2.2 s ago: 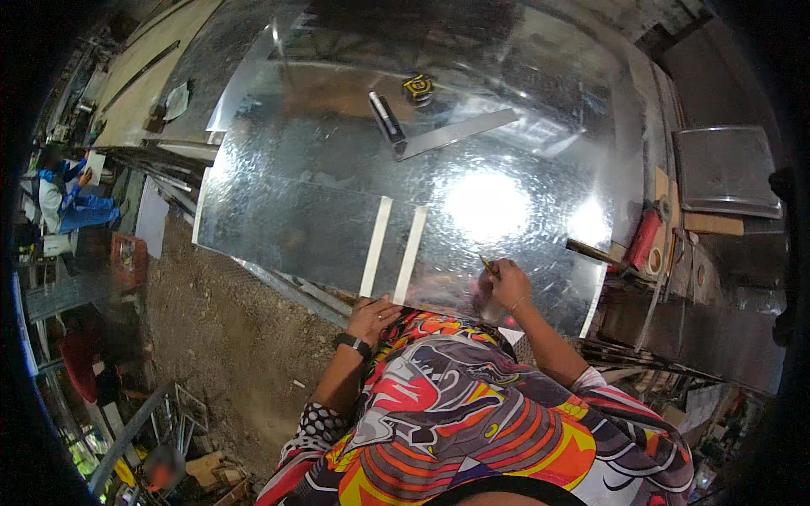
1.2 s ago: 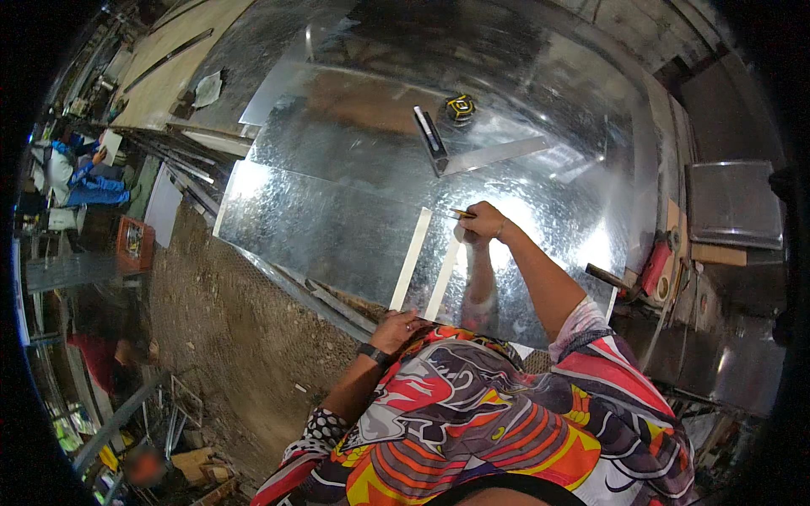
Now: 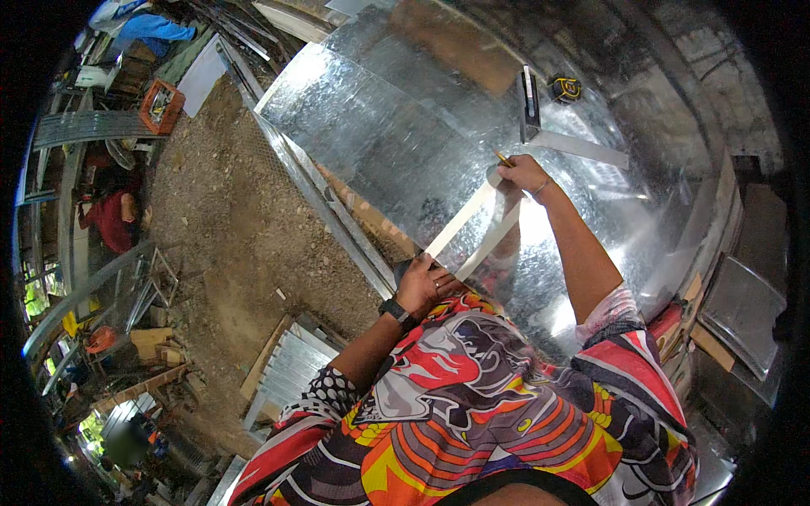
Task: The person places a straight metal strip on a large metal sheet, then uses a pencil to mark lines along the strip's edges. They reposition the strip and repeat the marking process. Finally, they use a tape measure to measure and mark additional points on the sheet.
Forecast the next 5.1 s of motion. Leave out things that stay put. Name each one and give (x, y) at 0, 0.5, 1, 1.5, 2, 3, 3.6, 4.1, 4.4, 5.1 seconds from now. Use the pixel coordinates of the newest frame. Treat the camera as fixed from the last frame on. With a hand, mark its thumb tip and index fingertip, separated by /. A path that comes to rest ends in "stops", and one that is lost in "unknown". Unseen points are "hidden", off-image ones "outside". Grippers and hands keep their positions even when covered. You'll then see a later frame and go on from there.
yellow pencil: (505, 161) (504, 160) (563, 167) (555, 263) (553, 255) (478, 307) (486, 300) (491, 294) (496, 289) (505, 280)
white marker pen: (528, 90) (528, 90) (528, 90) (528, 90) (528, 90) (542, 113) (542, 122) stops
narrow metal sheet with masking tape strips: (478, 230) (478, 226) (474, 221) (465, 206) (465, 206) (465, 206) (481, 207) (494, 214) (502, 208) (517, 216)
large shiny metal sheet: (554, 104) (554, 104) (554, 104) (554, 104) (554, 104) (554, 104) (563, 105) (568, 108) (570, 107) (579, 112)
left hand: (432, 258)/(441, 257) (446, 278)/(452, 270) (440, 252)/(442, 258) (437, 251)/(435, 251) (424, 221)/(426, 208) (519, 113)/(541, 92) (468, 163)/(488, 135) (461, 145)/(474, 118) (469, 142)/(485, 116) (461, 156)/(481, 124)
right hand: (498, 171)/(500, 175) (498, 170)/(498, 174) (552, 166)/(555, 172) (553, 271)/(555, 270) (550, 261)/(555, 261) (482, 295)/(474, 294) (494, 285)/(490, 287) (502, 294)/(495, 293) (509, 290)/(507, 287) (513, 266)/(503, 270)

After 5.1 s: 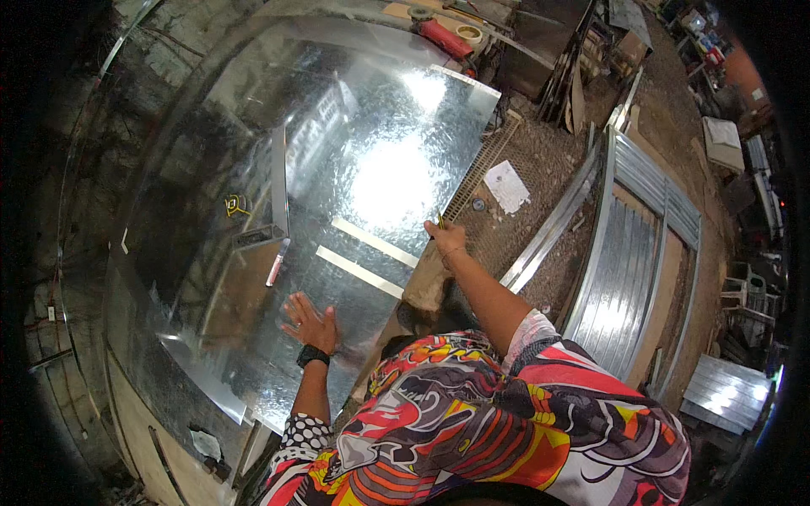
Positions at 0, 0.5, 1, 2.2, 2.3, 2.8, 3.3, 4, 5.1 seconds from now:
yellow pencil: (442, 224) (440, 230) (477, 235) (410, 312) (410, 309) (423, 313) (409, 315) (411, 311) (416, 314)
steel try square with black handle: (280, 202) (280, 202) (261, 213) (364, 289) (361, 288) (362, 286) (373, 277) (365, 281) (355, 278)
left hand: (333, 307)/(299, 294) (331, 318)/(297, 303) (264, 250)/(254, 224) (340, 300)/(312, 271) (341, 294)/(313, 264) (342, 292)/(312, 265) (332, 285)/(304, 263) unknown
right hand: (426, 222)/(433, 227) (428, 234)/(436, 242) (464, 237)/(466, 242) (392, 322)/(392, 322) (394, 319)/(394, 318) (405, 324)/(406, 315) (396, 318)/(390, 314) (397, 315)/(388, 312) (401, 321)/(398, 317)

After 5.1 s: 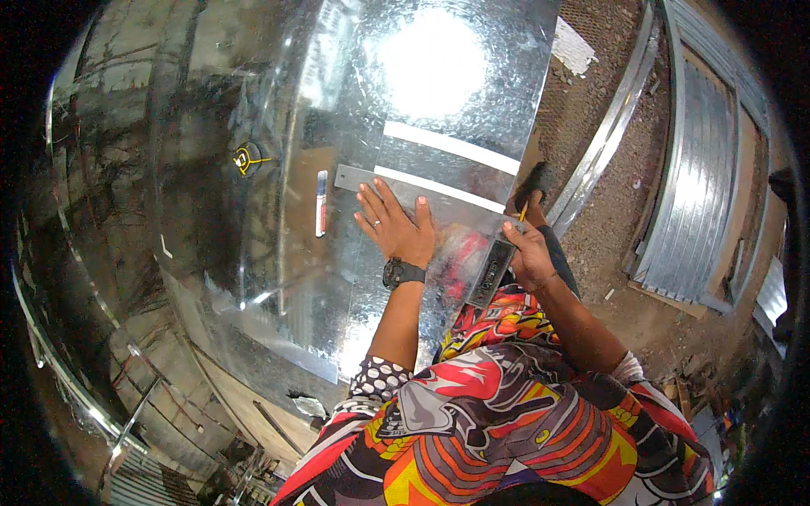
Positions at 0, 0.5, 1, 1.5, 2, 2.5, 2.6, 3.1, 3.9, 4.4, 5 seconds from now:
yellow pencil: (523, 214) (520, 214) (523, 213) (521, 214) (520, 213) (524, 212) (522, 213) (520, 216) (418, 171) (402, 169) (434, 181)
steel try square with black handle: (463, 213) (460, 213) (464, 212) (462, 212) (461, 213) (464, 211) (464, 212) (464, 212) (442, 200) (431, 196) (447, 198)
right hand: (507, 226)/(501, 220) (503, 225)/(493, 220) (510, 223)/(504, 219) (508, 221)/(495, 217) (506, 222)/(494, 220) (510, 221)/(502, 216) (511, 221)/(502, 218) (513, 219)/(502, 215) (438, 182)/(427, 169) (428, 182)/(414, 168) (457, 191)/(457, 183)

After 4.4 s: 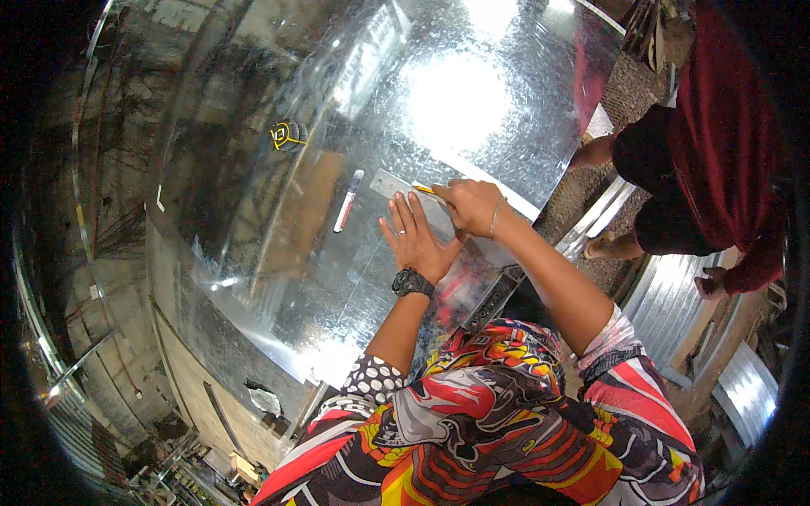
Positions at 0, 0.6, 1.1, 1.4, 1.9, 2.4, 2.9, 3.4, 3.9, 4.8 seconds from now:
yellow pencil: (428, 190) (458, 208) (547, 255) (545, 259) (544, 249) (538, 246) (535, 251) (540, 248) (538, 249) (552, 191)
steel try square with black handle: (447, 221) (461, 227) (477, 245) (481, 236) (487, 221) stops
right hand: (449, 208)/(438, 192) (477, 222)/(478, 216) (556, 277)/(557, 271) (526, 270)/(529, 271) (527, 256)/(527, 258) (523, 248)/(518, 245) (519, 247)/(513, 245) (520, 250)/(514, 246) (520, 250)/(516, 247) (557, 216)/(555, 200)

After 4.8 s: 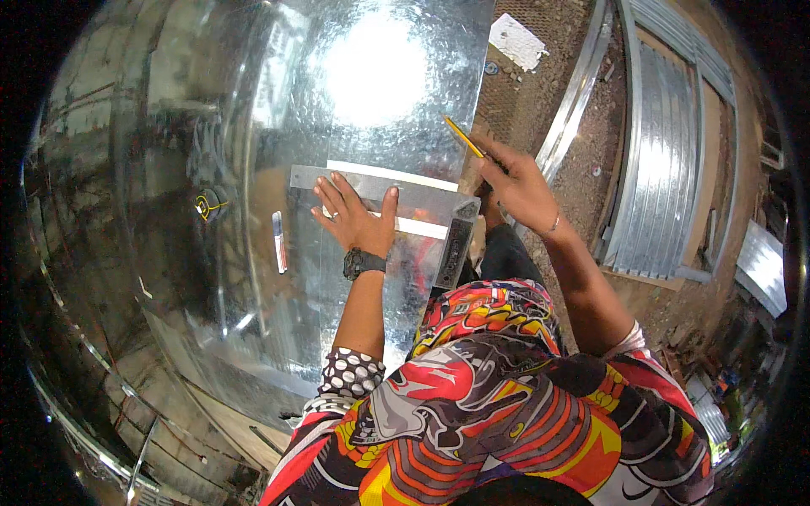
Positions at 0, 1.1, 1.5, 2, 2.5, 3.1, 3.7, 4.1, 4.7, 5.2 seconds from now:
yellow pencil: (467, 142) (344, 170) (367, 173) (527, 206) (479, 179) (484, 84) (477, 58) (473, 46) (372, 61) (350, 299)
steel try square with black handle: (421, 199) (410, 197) (405, 196) (422, 197) (428, 194) (414, 116) (360, 76) (399, 56) hidden hidden
yellow and black tape measure: (209, 205) (209, 205) (209, 205) (209, 205) (209, 205) (209, 205) (209, 205) (218, 200) (212, 191) (345, 377)
right hand: (479, 165)/(475, 148) (373, 178)/(360, 170) (400, 182)/(395, 177) (546, 213)/(539, 202) (464, 197)/(474, 209) (469, 102)/(479, 112) (418, 13)/(427, 20) (467, 64)/(470, 65) (386, 88)/(381, 84) (376, 311)/(351, 295)

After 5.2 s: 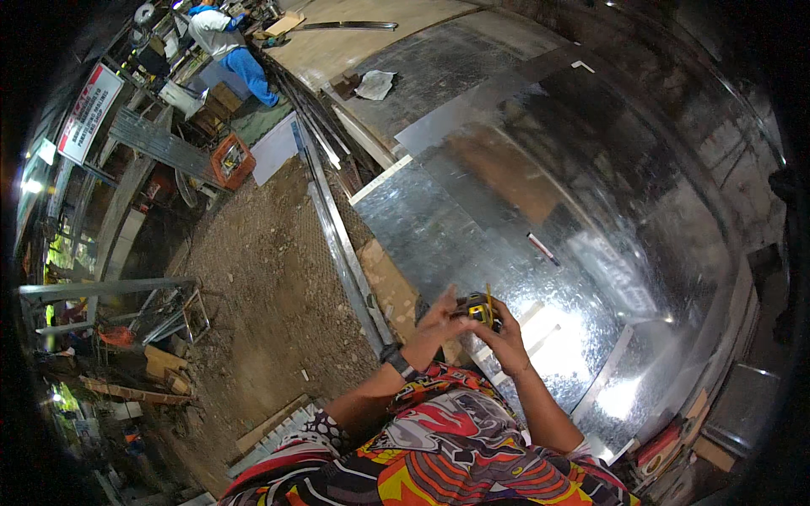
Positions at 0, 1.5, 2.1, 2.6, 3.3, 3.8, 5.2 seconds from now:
yellow pencil: (490, 306) (421, 153) (412, 150) stops
yellow and black tape measure: (478, 311) (420, 135) (415, 132) (416, 132) (417, 131) (417, 130) (417, 136)
left hand: (472, 325)/(468, 300) (358, 222)/(362, 231) (357, 216)/(355, 225) (357, 218)/(356, 225) (355, 224)/(355, 228) (354, 222)/(354, 228) (354, 218)/(351, 222)
right hand: (478, 326)/(486, 302) (428, 164)/(436, 154) (420, 164)/(430, 150) stops

